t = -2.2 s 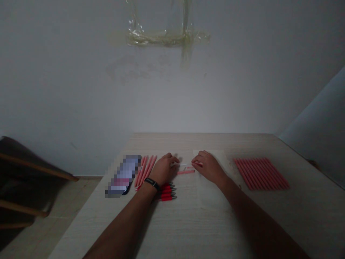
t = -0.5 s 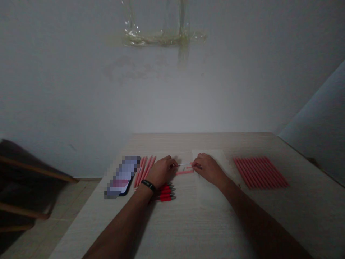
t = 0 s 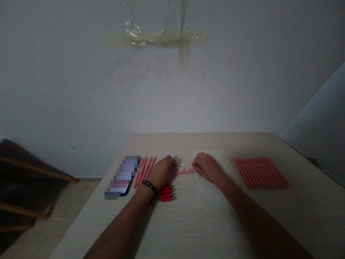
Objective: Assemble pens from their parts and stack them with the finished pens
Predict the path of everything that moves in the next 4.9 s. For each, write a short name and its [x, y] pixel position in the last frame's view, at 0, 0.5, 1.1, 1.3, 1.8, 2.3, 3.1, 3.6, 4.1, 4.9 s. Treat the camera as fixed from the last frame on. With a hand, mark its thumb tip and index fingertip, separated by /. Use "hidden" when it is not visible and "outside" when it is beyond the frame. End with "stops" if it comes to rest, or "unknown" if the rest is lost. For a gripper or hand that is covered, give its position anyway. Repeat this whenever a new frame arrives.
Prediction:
pink pen barrel: [185, 173] [185, 173] [185, 173] [185, 173] [185, 173] [185, 172] [186, 164] [179, 163] [180, 165] [188, 173]
thin white pen refill: [184, 165] [186, 166] [186, 166] [187, 165] [186, 167] [186, 166] [190, 159] [189, 164] stops
left hand: [176, 168]/[177, 168] [178, 169]/[183, 169] [183, 172]/[185, 170] [184, 172]/[185, 171] [185, 170]/[186, 170] [189, 173]/[187, 164] [186, 167]/[187, 163] [184, 165]/[178, 164] [186, 168]/[180, 166] [189, 174]/[193, 173]
right hand: [194, 165]/[195, 168] [193, 168]/[194, 170] [193, 162]/[190, 161] [189, 166]/[190, 164] [188, 169]/[189, 169] [188, 170]/[189, 171] [196, 162]/[196, 162] [194, 164]/[195, 166] [194, 165]/[193, 166] [201, 164]/[200, 163]

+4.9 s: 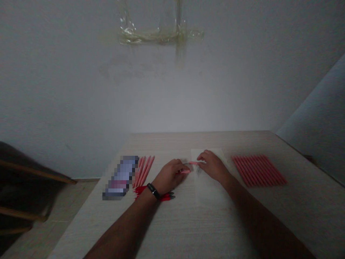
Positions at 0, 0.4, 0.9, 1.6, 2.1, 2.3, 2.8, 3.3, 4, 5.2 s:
pink pen barrel: [185, 172] [184, 177] [184, 177] [184, 177] [184, 177] [184, 177] [184, 177] [184, 177] [184, 177] [179, 164]
pink pen top half: [196, 163] [196, 162] [196, 164] [190, 160] [191, 162] [190, 164] [196, 161] [193, 163] [190, 165] [200, 159]
thin white pen refill: [187, 163] [185, 163] [183, 164] [178, 161] [182, 165] [181, 166] [183, 164] [182, 165] [181, 167] [191, 159]
left hand: [187, 173]/[191, 172] [183, 170]/[186, 170] [177, 165]/[178, 165] [169, 164]/[172, 164] [174, 167]/[178, 167] [174, 168]/[178, 168] [173, 167]/[177, 167] [174, 167]/[177, 168] [179, 168]/[184, 160] [178, 167]/[176, 167]
right hand: [199, 162]/[198, 162] [199, 163]/[199, 164] [198, 164]/[198, 164] [187, 167]/[187, 168] [188, 164]/[190, 165] [188, 166]/[189, 166] [196, 163]/[196, 162] [194, 164]/[194, 164] [191, 167]/[190, 167] [201, 161]/[197, 160]

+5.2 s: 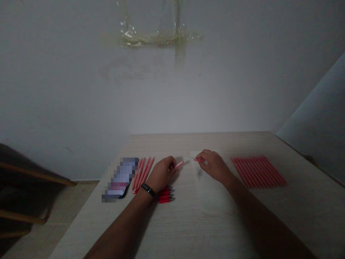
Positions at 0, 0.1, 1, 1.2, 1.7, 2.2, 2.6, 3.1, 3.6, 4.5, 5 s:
pink pen top half: [200, 160] [200, 160] [195, 164] [194, 163] [194, 164] [193, 165] [194, 162] [197, 163] [194, 163] [197, 162] [194, 165]
thin white pen refill: [191, 160] [190, 160] [187, 165] stops
left hand: [178, 168]/[176, 168] [177, 167]/[175, 167] [179, 169]/[179, 168] [178, 169]/[179, 169] [179, 169]/[180, 168] [179, 169]/[180, 169] [178, 167]/[182, 165] [179, 168]/[182, 166] [180, 168]/[183, 168] stops
right hand: [201, 162]/[197, 161] [201, 162]/[198, 161] [194, 166]/[191, 165] [194, 166]/[191, 165] [194, 165]/[190, 164] [192, 165]/[188, 165] [193, 165]/[190, 163] [195, 164]/[192, 163] [193, 165]/[189, 165] [197, 163]/[193, 163] [193, 167]/[190, 167]

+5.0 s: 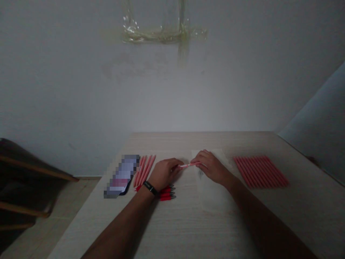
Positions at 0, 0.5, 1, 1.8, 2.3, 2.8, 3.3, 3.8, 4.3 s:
pink pen barrel: [182, 166] [184, 167] [177, 162] [178, 163] [182, 164] [185, 169] stops
pink pen top half: [196, 163] [195, 167] [205, 162] [203, 162] [200, 164] [194, 169] [197, 164] stops
thin white pen refill: [189, 165] [189, 167] [197, 160] [193, 160] [192, 163] hidden hidden hidden hidden
left hand: [183, 168]/[185, 167] [184, 169]/[187, 169] [179, 164]/[179, 163] [181, 166]/[181, 165] [182, 166]/[187, 163] [185, 170]/[189, 169] [182, 167]/[186, 166] stops
right hand: [195, 165]/[191, 165] [192, 169]/[190, 168] [202, 162]/[201, 163] [199, 163]/[198, 164] [196, 165]/[195, 165] [190, 171]/[191, 169] [195, 166]/[197, 166] [194, 164]/[198, 168] [194, 165]/[198, 170]

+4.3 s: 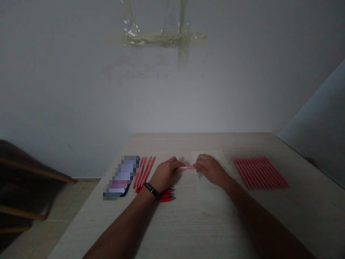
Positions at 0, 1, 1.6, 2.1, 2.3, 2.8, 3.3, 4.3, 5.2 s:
pink pen barrel: [185, 168] [176, 159] [168, 158] [169, 158] [176, 163] [200, 159] [206, 157] [191, 162] [175, 153]
left hand: [181, 169]/[186, 168] [183, 164]/[181, 164] [177, 158]/[174, 161] [178, 158]/[175, 160] [186, 164]/[183, 163] [194, 173]/[191, 168] [199, 199]/[203, 183] [188, 164]/[191, 162] [171, 153]/[174, 152]
right hand: [194, 166]/[198, 172] [199, 158]/[194, 162] [192, 169]/[187, 155] [193, 167]/[187, 156] [192, 166]/[191, 163] [200, 158]/[199, 160] [205, 155]/[206, 159] [191, 165]/[193, 164] [197, 162]/[193, 154]

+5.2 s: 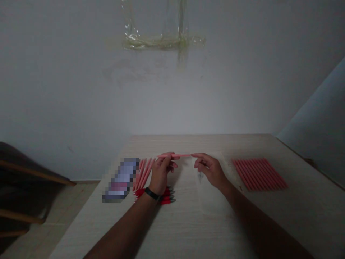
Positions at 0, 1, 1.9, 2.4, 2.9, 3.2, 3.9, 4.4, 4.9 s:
pink pen barrel: [174, 156] [191, 159] [240, 173] stops
pink pen: [148, 173] [148, 173] [148, 173] [148, 173] [148, 173] [148, 173] hidden hidden [186, 170]
left hand: [170, 155]/[173, 154] [184, 165]/[185, 160] [200, 200]/[206, 192] [199, 197]/[204, 191] [198, 196]/[202, 190] [192, 183]/[195, 179] [157, 165]/[155, 165] [161, 162]/[159, 165] [184, 171]/[187, 172]
right hand: [196, 164]/[192, 156] [203, 154]/[203, 155] [229, 158]/[229, 159] [231, 160]/[230, 158] [232, 159]/[231, 158] [219, 156]/[218, 155] [200, 173]/[197, 168] [200, 172]/[198, 168] [191, 173]/[190, 170]

